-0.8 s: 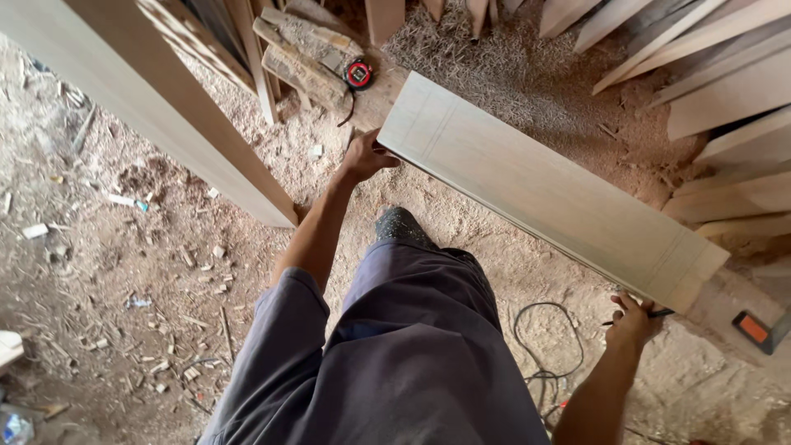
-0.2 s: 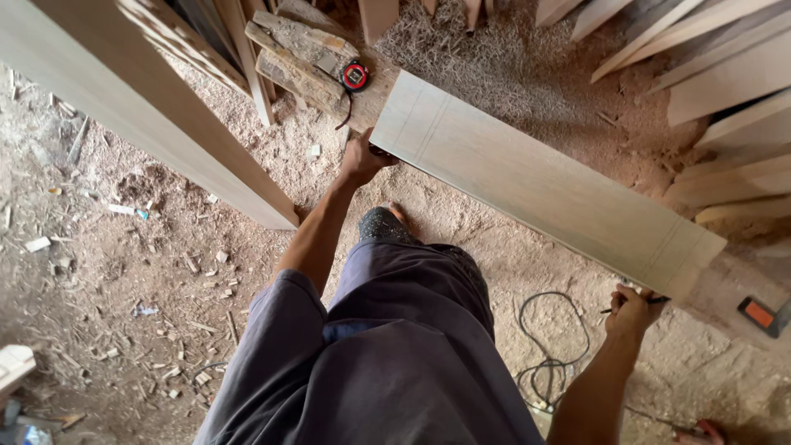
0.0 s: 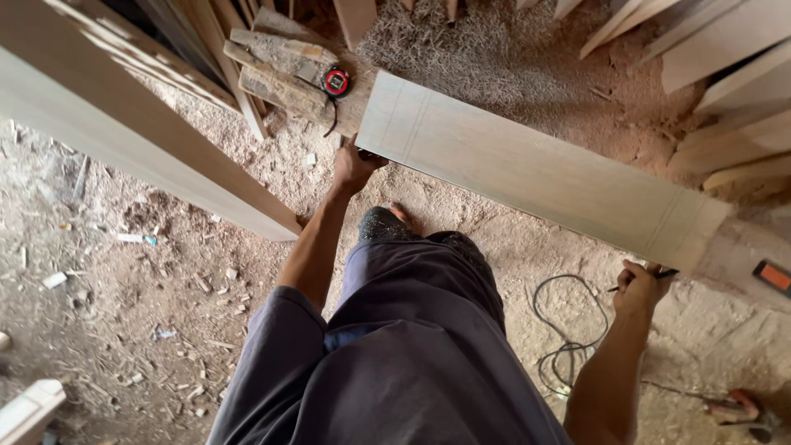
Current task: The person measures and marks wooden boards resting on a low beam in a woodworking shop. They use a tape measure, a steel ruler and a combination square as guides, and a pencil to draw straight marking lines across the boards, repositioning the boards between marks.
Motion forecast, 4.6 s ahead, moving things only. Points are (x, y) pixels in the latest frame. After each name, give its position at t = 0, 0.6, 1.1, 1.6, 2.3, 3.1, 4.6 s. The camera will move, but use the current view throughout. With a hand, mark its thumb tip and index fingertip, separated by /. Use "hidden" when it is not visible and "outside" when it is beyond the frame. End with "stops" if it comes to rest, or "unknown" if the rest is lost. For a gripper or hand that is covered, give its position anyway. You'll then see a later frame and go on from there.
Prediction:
wide pale wooden board with pencil lines: (539, 176) (548, 177) (547, 176) (512, 161) (515, 160) (518, 160) (523, 169)
dark pencil: (645, 281) (656, 282) (666, 276) (660, 268) (645, 267) (648, 268) (639, 275)
left hand: (398, 150)/(382, 126) (401, 146)/(400, 147) (406, 145)/(408, 143) (412, 150)/(401, 126) (413, 155)/(398, 120) (403, 152)/(386, 121) (405, 151)/(364, 103)
right hand: (625, 248)/(677, 234) (631, 250)/(692, 233) (637, 248)/(684, 244) (631, 235)/(652, 234) stops

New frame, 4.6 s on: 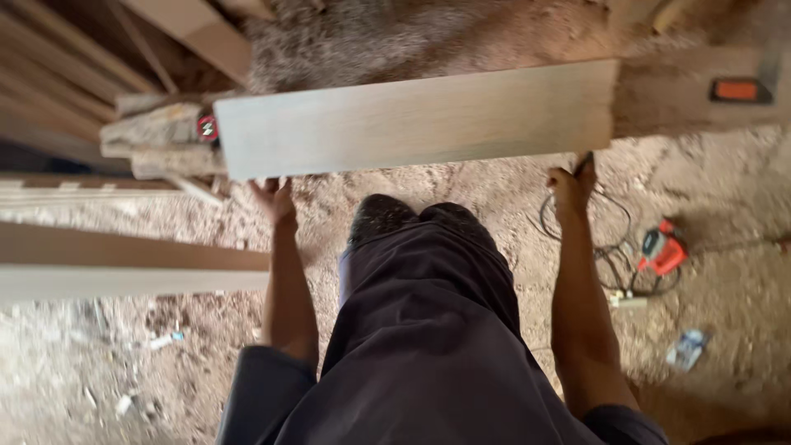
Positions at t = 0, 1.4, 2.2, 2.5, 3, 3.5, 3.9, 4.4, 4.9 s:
wide pale wooden board with pencil lines: (418, 121) (402, 114) stops
steel square with orange and black handle: (758, 87) (759, 107) (650, 174) (425, 216) (353, 231) (316, 157) (277, 166) (280, 165) (308, 159)
dark pencil: (578, 168) (777, 150) (713, 191) (559, 219) (364, 254) (221, 280) (299, 273) (304, 275) (325, 270)
left hand: (289, 164)/(227, 141) (461, 261)/(446, 253) (595, 272)/(583, 259) (361, 281)/(347, 257) (281, 264)/(277, 249) (236, 288)/(243, 294) (307, 280)/(301, 263) (310, 277)/(301, 264) (304, 269)/(315, 253)
right hand: (546, 154)/(576, 117) (783, 99)/(775, 115) (655, 215)/(663, 175) (413, 251)/(410, 240) (317, 258)/(314, 238) (273, 192)/(288, 182) (223, 207)/(232, 199) (237, 210)/(246, 204) (273, 205)/(282, 198)

